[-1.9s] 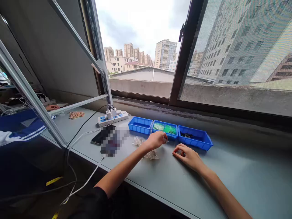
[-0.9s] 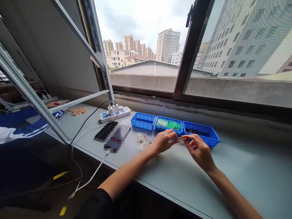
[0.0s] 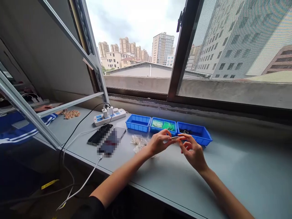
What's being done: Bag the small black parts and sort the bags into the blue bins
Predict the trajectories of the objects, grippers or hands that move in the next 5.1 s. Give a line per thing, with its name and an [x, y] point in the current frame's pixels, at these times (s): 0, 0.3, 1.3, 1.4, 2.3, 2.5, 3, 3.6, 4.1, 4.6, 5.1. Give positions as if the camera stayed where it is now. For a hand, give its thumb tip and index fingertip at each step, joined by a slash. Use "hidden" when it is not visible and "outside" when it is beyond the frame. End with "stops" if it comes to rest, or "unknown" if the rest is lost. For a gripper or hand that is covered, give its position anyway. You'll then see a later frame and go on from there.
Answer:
small clear bag of parts: [175, 138] [162, 129] [141, 125] stops
small clear bag of parts: hidden hidden hidden hidden hidden hidden [155, 148] [163, 144] [171, 141] [174, 136] [177, 137]
left hand: [175, 141]/[173, 144] [161, 125]/[162, 132] [143, 122]/[144, 125] [142, 122]/[144, 125] [159, 138]/[151, 138] [155, 149]/[151, 141] [160, 151]/[157, 140] [166, 145]/[164, 145] [171, 144]/[168, 141] [170, 140]/[171, 137] [173, 139]/[173, 138]
right hand: [178, 140]/[177, 136] [176, 142]/[174, 136] [174, 148]/[170, 147] [174, 147]/[170, 148] [173, 148]/[169, 149] [172, 148]/[169, 150] [171, 149]/[169, 150] [170, 149]/[167, 144] [174, 143]/[172, 144] [179, 140]/[176, 143] [184, 138]/[179, 143]

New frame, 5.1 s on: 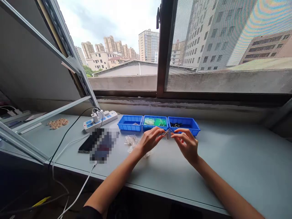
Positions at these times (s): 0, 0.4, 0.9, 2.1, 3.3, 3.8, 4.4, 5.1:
small clear bag of parts: [167, 133] [166, 134] [132, 117] [137, 125] hidden hidden hidden hidden
small clear bag of parts: hidden hidden hidden hidden hidden [142, 146] [143, 145] [164, 135]
left hand: [164, 136]/[164, 134] [166, 136]/[163, 135] [130, 117]/[130, 116] [135, 122]/[134, 124] [149, 142]/[143, 139] [144, 145]/[141, 142] [145, 145]/[144, 142] [167, 136]/[163, 134]
right hand: [174, 134]/[170, 138] [170, 135]/[169, 137] [170, 135]/[168, 139] [168, 138]/[167, 143] [167, 138]/[167, 143] [167, 138]/[167, 143] [166, 138]/[167, 143] [164, 138]/[164, 134]

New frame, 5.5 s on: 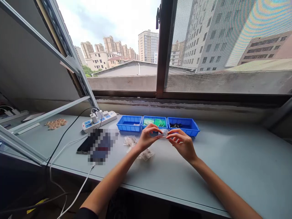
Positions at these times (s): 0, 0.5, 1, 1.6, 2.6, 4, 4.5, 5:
small clear bag of parts: [163, 133] [150, 123] [132, 122] hidden hidden hidden hidden hidden
small clear bag of parts: hidden hidden hidden hidden [160, 139] [165, 135] [139, 116] [136, 123]
left hand: [165, 137]/[163, 134] [149, 122]/[149, 125] [130, 121]/[130, 116] [149, 130]/[145, 134] [162, 141]/[156, 139] [164, 136]/[163, 135] [138, 119]/[139, 121] [133, 123]/[134, 125]
right hand: [167, 137]/[166, 140] [168, 136]/[166, 132] [166, 140]/[163, 140] [161, 149]/[158, 150] [162, 144]/[159, 140] [168, 137]/[167, 138] [167, 137]/[168, 142] [166, 138]/[166, 143]

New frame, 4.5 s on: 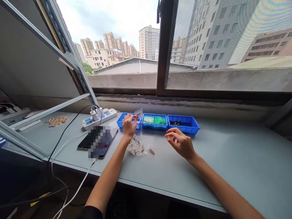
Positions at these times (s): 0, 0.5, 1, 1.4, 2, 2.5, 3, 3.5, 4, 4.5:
small clear bag of parts: [138, 113] [136, 121] [136, 122] [136, 122] hidden hidden hidden hidden hidden hidden
small clear bag of parts: [151, 151] [151, 151] [151, 151] [151, 151] [152, 154] [154, 150] [161, 134] [163, 132] [164, 132] [149, 120]
left hand: [137, 117]/[138, 118] [133, 120]/[134, 122] [134, 120]/[135, 121] [135, 119]/[136, 121] [148, 126]/[149, 129] [150, 127]/[150, 131] [164, 139]/[160, 135] [160, 134]/[160, 133] [162, 135]/[159, 134] [148, 123]/[147, 126]
right hand: [167, 134]/[167, 139] [165, 136]/[166, 140] [164, 139]/[164, 143] [155, 151]/[149, 147] [154, 160]/[150, 152] [156, 152]/[154, 152] [165, 136]/[163, 134] [167, 134]/[165, 136] [167, 133]/[166, 132] [166, 133]/[165, 130]

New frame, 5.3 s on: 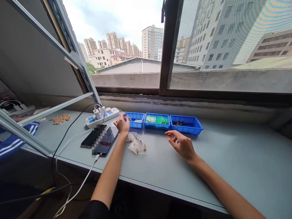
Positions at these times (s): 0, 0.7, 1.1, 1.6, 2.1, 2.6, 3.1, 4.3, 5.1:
small clear bag of parts: [126, 117] [126, 117] [127, 119] [128, 119] [128, 119] [131, 120] [136, 121] hidden hidden
left hand: [127, 118]/[127, 116] [125, 117]/[127, 115] [126, 119]/[130, 118] [127, 119]/[131, 118] [127, 119]/[132, 118] [132, 118]/[132, 116] [132, 118]/[134, 117] [142, 136]/[142, 136] [153, 147]/[152, 140]
right hand: [169, 136]/[166, 135] [169, 137]/[165, 136] [169, 136]/[166, 137] [170, 136]/[166, 137] [169, 137]/[165, 137] [169, 137]/[166, 137] [169, 137]/[165, 137] [166, 142]/[162, 142] [165, 141]/[162, 141]

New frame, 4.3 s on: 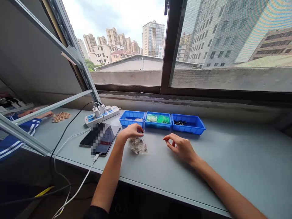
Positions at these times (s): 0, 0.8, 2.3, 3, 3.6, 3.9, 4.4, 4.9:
small clear bag of parts: hidden [151, 142] [162, 142] [165, 135] [164, 131] [137, 113] [128, 119] [129, 119]
left hand: [142, 135]/[143, 135] [154, 147]/[153, 140] [162, 148]/[159, 141] [165, 137]/[161, 136] [164, 133]/[162, 135] [137, 115]/[139, 116] [125, 116]/[127, 112] [126, 117]/[129, 115]
right hand: [167, 141]/[164, 142] [166, 141]/[163, 141] [164, 144]/[161, 136] [167, 137]/[166, 137] [168, 136]/[165, 131] [168, 138]/[165, 133] [167, 140]/[163, 136] [167, 141]/[163, 139]

